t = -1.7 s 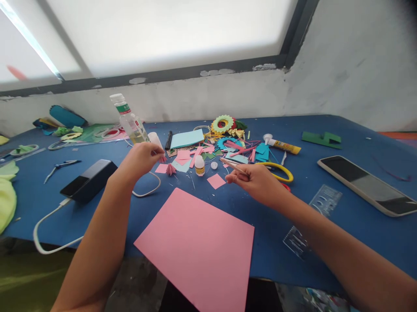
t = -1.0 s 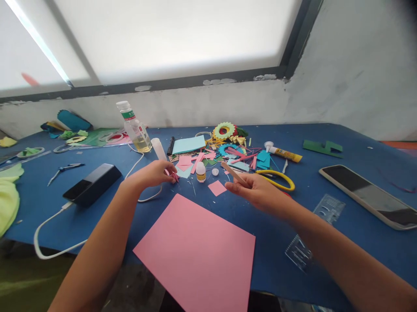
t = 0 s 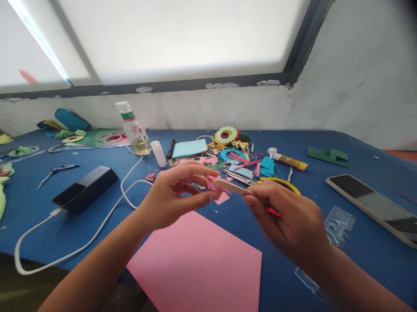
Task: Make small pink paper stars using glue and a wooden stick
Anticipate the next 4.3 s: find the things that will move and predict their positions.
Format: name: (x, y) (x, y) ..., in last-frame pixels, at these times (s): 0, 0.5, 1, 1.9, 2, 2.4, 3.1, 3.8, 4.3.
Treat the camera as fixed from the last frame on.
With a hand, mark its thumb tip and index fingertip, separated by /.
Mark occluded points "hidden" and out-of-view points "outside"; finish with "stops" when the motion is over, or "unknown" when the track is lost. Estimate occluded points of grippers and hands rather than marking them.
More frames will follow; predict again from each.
wooden craft stick: (236, 189) (237, 188) (235, 188) (236, 184) (235, 184) (233, 187) (239, 186) (247, 182) (236, 189)
folded pink paper star: (214, 185) (213, 181) (212, 181) (213, 179) (213, 179) (212, 180) (213, 177) (226, 191) (223, 191)
left hand: (216, 198)/(222, 177) (217, 193)/(226, 176) (215, 190)/(225, 169) (217, 189)/(225, 167) (217, 188)/(225, 170) (215, 186)/(227, 171) (211, 181)/(222, 170) (228, 194)/(238, 188) (221, 189)/(230, 198)
right hand: (247, 196)/(244, 200) (249, 201)/(242, 197) (246, 200)/(242, 194) (252, 197)/(241, 180) (253, 197)/(240, 181) (251, 200)/(235, 185) (260, 198)/(246, 187) (247, 195)/(240, 196) (240, 203)/(230, 197)

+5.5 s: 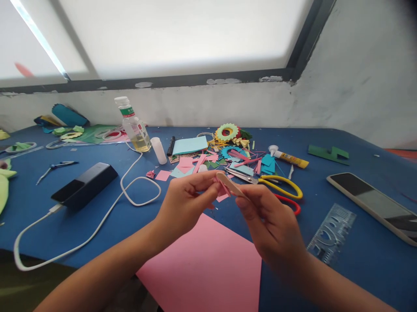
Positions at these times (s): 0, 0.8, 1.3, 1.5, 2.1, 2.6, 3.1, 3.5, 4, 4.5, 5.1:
wooden craft stick: (233, 188) (232, 171) (236, 174) (236, 184) (235, 178) (240, 169) (243, 165) (241, 169) (244, 179) (252, 185) (250, 193)
folded pink paper star: (222, 187) (214, 203) (214, 203) (214, 203) (214, 203) (214, 203) (214, 203) (214, 203) (215, 202) (229, 192) (226, 191)
small glue bottle with yellow label: (203, 170) (204, 176) (208, 173) (216, 186) (203, 178) (199, 174) (198, 175) (199, 177) (201, 172) stops
left hand: (223, 185)/(231, 180) (211, 182)/(208, 170) (206, 179)/(213, 168) (212, 192)/(220, 182) (211, 186)/(202, 183) (207, 180)/(198, 181) (209, 182)/(201, 182) (202, 185)/(193, 179) (216, 208)/(221, 199) (231, 196)/(232, 188) (233, 193)/(227, 189)
right hand: (237, 202)/(229, 197) (243, 176)/(232, 173) (250, 178)/(235, 173) (242, 185)/(233, 182) (247, 179)/(247, 184) (257, 168)/(253, 174) (260, 164)/(256, 171) (258, 170)/(256, 176) (256, 182)/(248, 181) (279, 191)/(261, 185) (278, 201)/(260, 194)

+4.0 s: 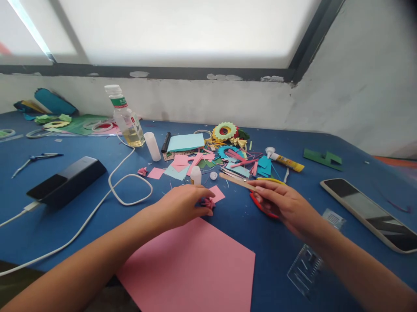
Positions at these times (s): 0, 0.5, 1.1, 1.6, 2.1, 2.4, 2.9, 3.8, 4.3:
wooden craft stick: (240, 182) (249, 189) (246, 198) (243, 202) (249, 206) (252, 207) (253, 205) (254, 202) hidden
folded pink paper star: (208, 204) (224, 196) (221, 195) (220, 192) (221, 195) (223, 197) (224, 196) (223, 200) (225, 202)
left hand: (209, 210)/(215, 201) (227, 200)/(227, 192) (229, 198)/(223, 193) (227, 196)/(219, 191) (227, 201)/(219, 194) (228, 202)/(222, 195) (227, 200)/(221, 195) (231, 207)/(222, 200) (230, 207)/(222, 206)
right hand: (253, 186)/(244, 183) (277, 197)/(259, 190) (276, 208)/(258, 201) (273, 228)/(257, 203) (280, 220)/(255, 209) (288, 223)/(263, 206) unknown

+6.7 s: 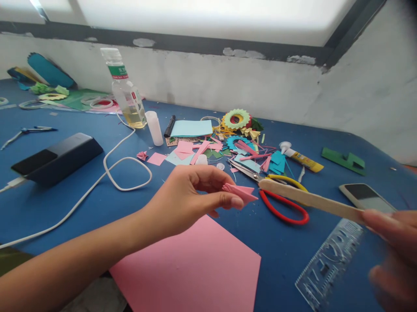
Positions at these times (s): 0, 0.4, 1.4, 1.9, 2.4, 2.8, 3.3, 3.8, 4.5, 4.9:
wooden craft stick: hidden hidden (290, 180) (296, 168) (289, 185) (273, 209) (258, 213) (280, 204) (282, 202) (272, 206)
folded pink paper star: (240, 194) (241, 199) (252, 214) (256, 215) (259, 226) (256, 229) (253, 228) (253, 221) (252, 223) (251, 225)
left hand: (247, 200)/(242, 196) (245, 205)/(240, 199) (253, 215)/(253, 218) (257, 216)/(253, 214) (266, 226)/(252, 228) (261, 229)/(259, 236) (257, 224)/(257, 231) (254, 217)/(256, 225) (255, 219)/(253, 221) (254, 222)/(257, 229)

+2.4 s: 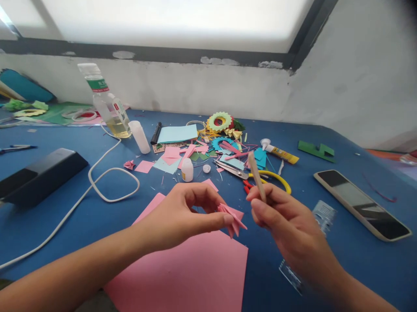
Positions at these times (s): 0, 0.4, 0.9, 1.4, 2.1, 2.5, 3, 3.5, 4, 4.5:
wooden craft stick: (257, 179) (246, 202) (236, 207) (252, 197) (253, 195) (246, 200) (297, 158) (290, 169) (274, 172) (274, 177)
folded pink paper star: (233, 218) (233, 222) (232, 222) (230, 215) (230, 218) (230, 220) (227, 207) (220, 200) (226, 197) (228, 205)
left hand: (238, 218)/(228, 221) (236, 221)/(237, 228) (234, 218)/(235, 224) (231, 212)/(233, 219) (231, 213)/(233, 215) (231, 216)/(235, 223) (229, 199)/(227, 202) (220, 194)/(226, 195) (229, 200)/(236, 197) (233, 204)/(244, 196)
right hand: (251, 197)/(246, 204) (232, 211)/(228, 217) (234, 213)/(228, 216) (238, 204)/(238, 214) (231, 207)/(227, 213) (233, 206)/(231, 214) (260, 172)/(260, 185) (248, 184)/(250, 194) (242, 187)/(239, 199) (233, 197)/(230, 201)

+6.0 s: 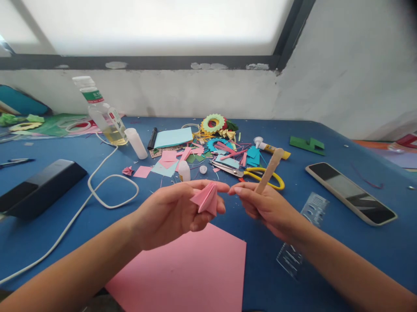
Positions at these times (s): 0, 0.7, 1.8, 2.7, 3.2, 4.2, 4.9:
wooden craft stick: (268, 173) (271, 175) (257, 195) (264, 200) (265, 199) (262, 206) (261, 205)
folded pink paper star: (207, 198) (215, 207) (211, 200) (213, 202) (213, 204) (213, 205) (215, 210)
left hand: (206, 190)/(228, 190) (226, 221)/(221, 201) (220, 212)/(219, 197) (223, 217)/(224, 197) (220, 217)/(224, 199) (221, 218)/(224, 199) (218, 220)/(226, 200)
right hand: (232, 187)/(229, 196) (228, 199)/(244, 203) (281, 186)/(272, 191) (293, 196)/(278, 196) (289, 199)/(278, 184) (290, 206)/(283, 217) (288, 193)/(274, 204)

